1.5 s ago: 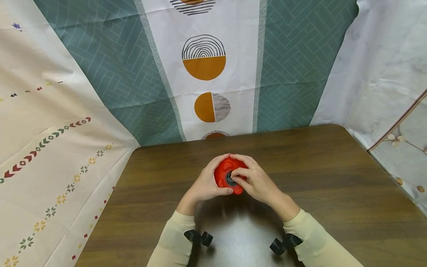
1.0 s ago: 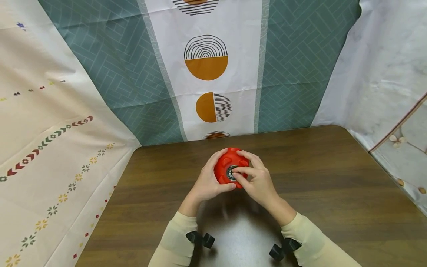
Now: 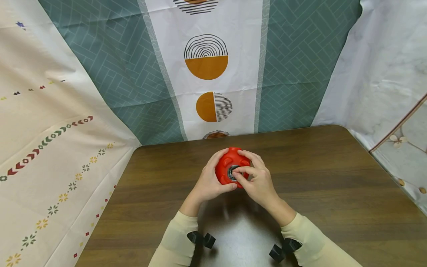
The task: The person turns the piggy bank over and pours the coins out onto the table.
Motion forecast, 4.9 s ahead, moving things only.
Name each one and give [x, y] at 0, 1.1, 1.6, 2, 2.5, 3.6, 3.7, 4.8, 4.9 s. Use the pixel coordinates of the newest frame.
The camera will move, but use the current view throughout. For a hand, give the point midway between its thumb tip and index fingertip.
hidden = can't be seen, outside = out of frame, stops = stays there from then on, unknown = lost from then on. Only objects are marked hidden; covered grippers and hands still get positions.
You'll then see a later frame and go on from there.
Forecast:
black round stopper: [235, 173] [238, 170] [255, 157] [262, 153] [279, 159] [309, 168] [309, 169] [304, 173] [304, 173]
right hand: [232, 174] [236, 170] [254, 157] [262, 154] [278, 160] [307, 170] [308, 170] [301, 172] [300, 172]

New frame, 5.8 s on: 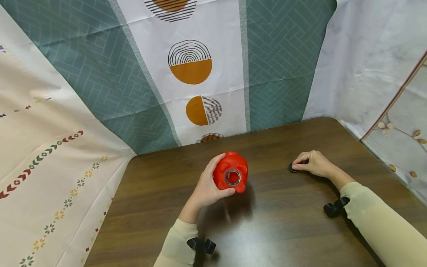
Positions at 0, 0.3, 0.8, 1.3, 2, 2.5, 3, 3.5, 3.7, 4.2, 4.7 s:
left hand: [229, 171] [229, 171] [228, 170] [226, 169] [222, 167] [222, 168] [224, 169] [224, 169] [224, 169] [219, 164] [220, 163]
right hand: [291, 167] [291, 165] [278, 157] [248, 164] [232, 165] [233, 162] [232, 163] [230, 163] [231, 163] [231, 164] [230, 167]

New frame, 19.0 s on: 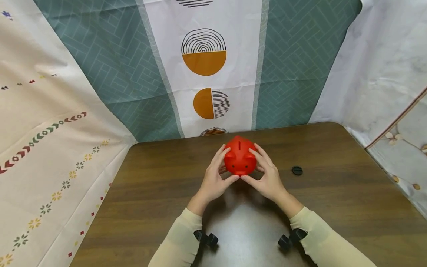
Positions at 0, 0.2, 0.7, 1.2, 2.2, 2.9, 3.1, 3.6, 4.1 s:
pale gold coin: hidden hidden hidden [231, 191] [224, 218] stops

